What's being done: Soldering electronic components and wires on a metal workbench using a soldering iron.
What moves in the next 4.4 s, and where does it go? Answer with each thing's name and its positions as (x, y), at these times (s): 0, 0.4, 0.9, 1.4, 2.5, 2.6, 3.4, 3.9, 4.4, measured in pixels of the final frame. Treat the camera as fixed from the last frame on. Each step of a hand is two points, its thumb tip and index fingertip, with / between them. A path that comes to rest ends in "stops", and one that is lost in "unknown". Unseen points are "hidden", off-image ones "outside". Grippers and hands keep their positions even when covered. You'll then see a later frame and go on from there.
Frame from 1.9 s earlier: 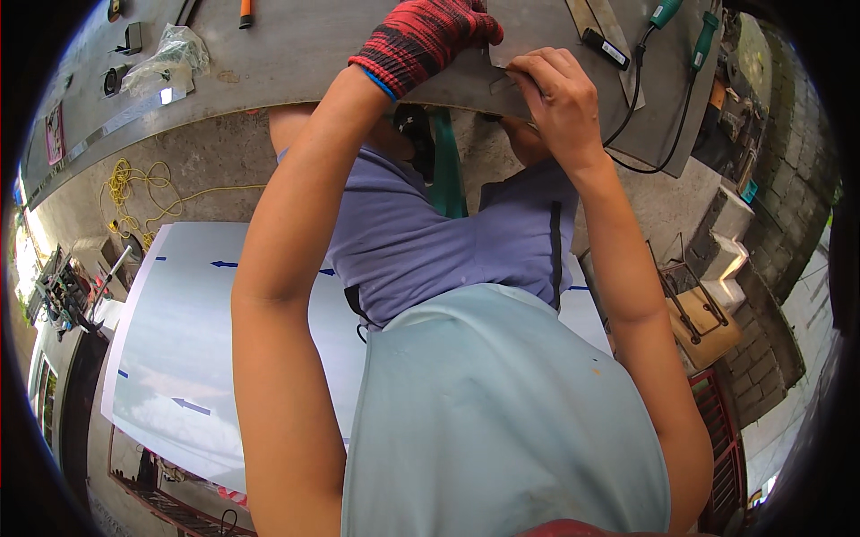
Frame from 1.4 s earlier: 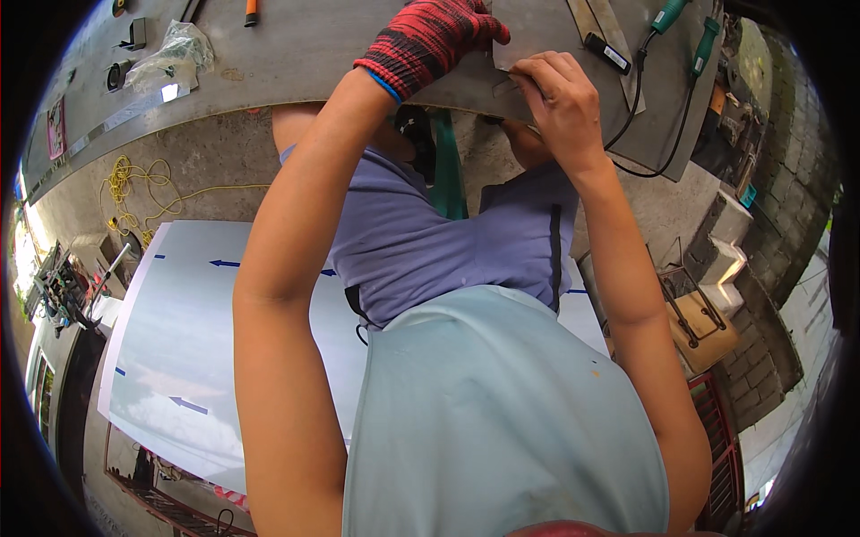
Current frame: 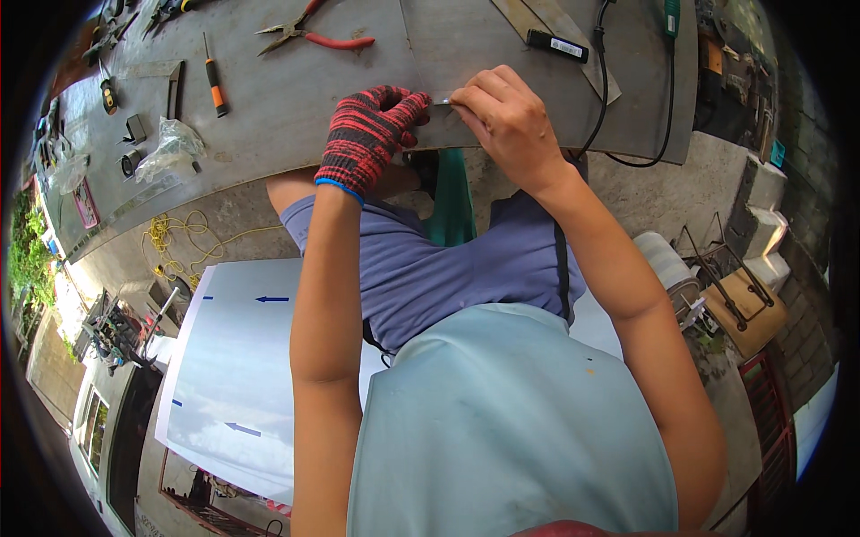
thin bent metal strip: (411, 51) (417, 69) (423, 71) (412, 53) (406, 35) stops
left hand: (423, 96)/(420, 103) (425, 88)/(421, 98) (430, 84)/(427, 90) (425, 99)/(417, 104) (430, 97)/(419, 105) (433, 97)/(422, 104) (435, 98)/(426, 107) (440, 100)/(428, 105) (285, 76)/(283, 78)
right hand: (460, 108)/(460, 102) (462, 102)/(460, 96) (468, 100)/(465, 93) (461, 108)/(456, 101) (500, 2)/outside outside outside outside outside

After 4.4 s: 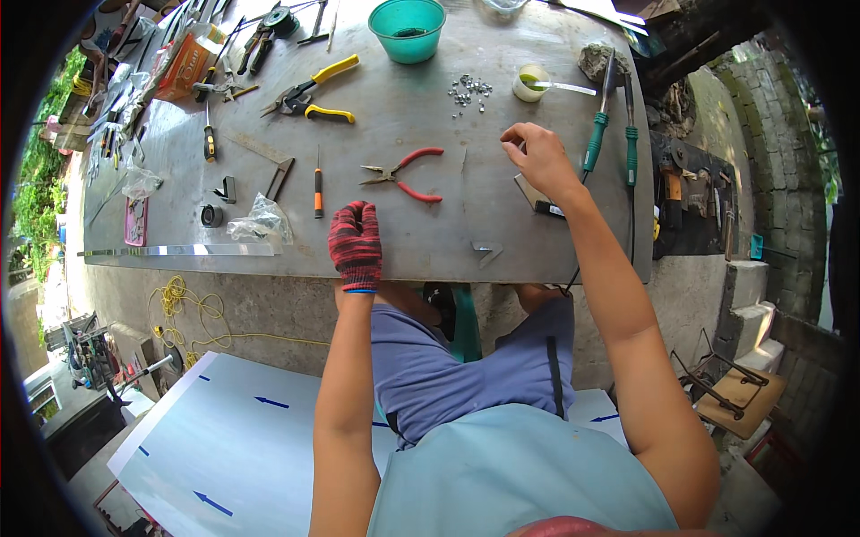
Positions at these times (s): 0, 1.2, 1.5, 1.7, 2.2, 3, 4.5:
yellow-handled tin snips: (306, 97) (306, 97) (306, 97) (306, 97) (306, 97) (306, 97) (400, 310)
small solder pellet: hidden hidden (484, 74) (458, 86) (407, 214) (360, 199) (319, 243)
left hand: (371, 206)/(367, 208) (379, 208)/(370, 207) (384, 204)/(372, 205) (379, 207)/(369, 201) (397, 220)/(402, 205) (368, 221)/(367, 204) (308, 265)/(307, 243)
right hand: (507, 144)/(507, 141) (480, 75)/(478, 71) (482, 71)/(484, 68) (460, 84)/(464, 82) (408, 221)/(409, 206) (372, 210)/(358, 194) (437, 368)/(432, 316)

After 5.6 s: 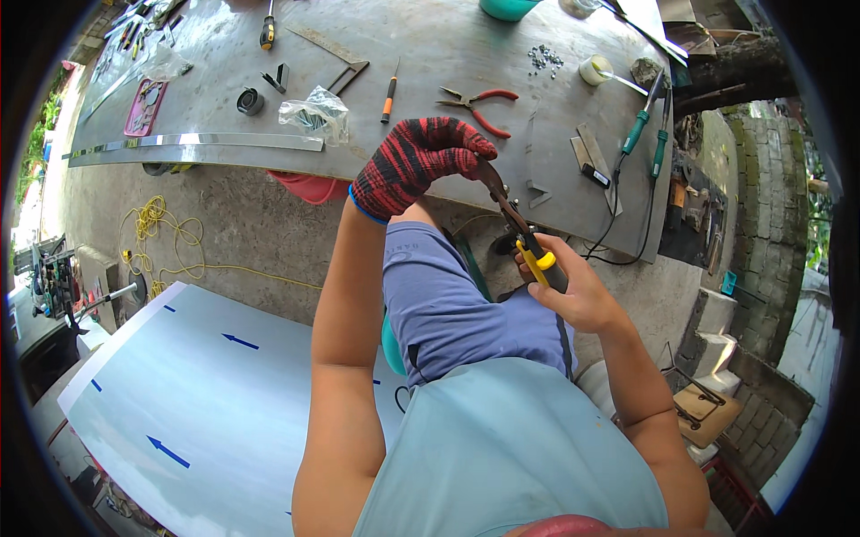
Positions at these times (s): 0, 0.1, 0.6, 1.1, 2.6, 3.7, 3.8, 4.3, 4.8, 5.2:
yellow-handled tin snips: (521, 228) (518, 227) (521, 213) (524, 219) (505, 209) (440, 35) stops
left hand: (470, 158)/(484, 145) (470, 158)/(482, 146) (476, 157)/(492, 138) (477, 161)/(493, 155) (469, 140)/(472, 137) (433, 133)/(430, 126) (435, 133)/(433, 125) (429, 133)/(427, 126) (417, 134)/(415, 126) (408, 133)/(405, 125)
right hand: (532, 291)/(528, 243) (532, 289)/(527, 241) (529, 275)/(530, 233) (533, 271)/(539, 222) (509, 256)/(505, 237) (448, 57)/(463, 21) (448, 63)/(470, 21) (469, 149)/(463, 146) (546, 155)/(547, 149) (524, 189)/(524, 186)

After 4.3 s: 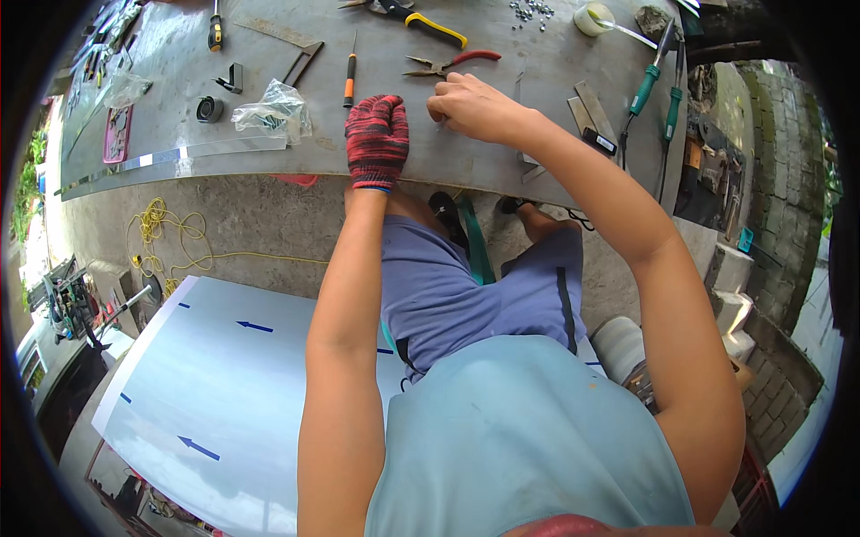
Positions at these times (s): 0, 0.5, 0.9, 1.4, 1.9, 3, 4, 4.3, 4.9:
flat metal-handled flux brush: (630, 34) (630, 34) (630, 34) (630, 34) (630, 34) hidden (634, 96) (591, 149) (569, 157)
left hand: (402, 109)/(398, 101) (389, 111)/(386, 102) (379, 111)/(376, 103) (396, 114)/(388, 112) (480, 151)/(475, 151) (496, 154)/(480, 152) stops
right hand: (450, 120)/(443, 118) (537, 124)/(538, 116) (516, 161)/(516, 156) (522, 153)/(519, 145) (689, 121)/(686, 117) (617, 25)/(611, 27) (657, 95)/(648, 97) (598, 143)/(592, 139) (572, 155)/(569, 154)

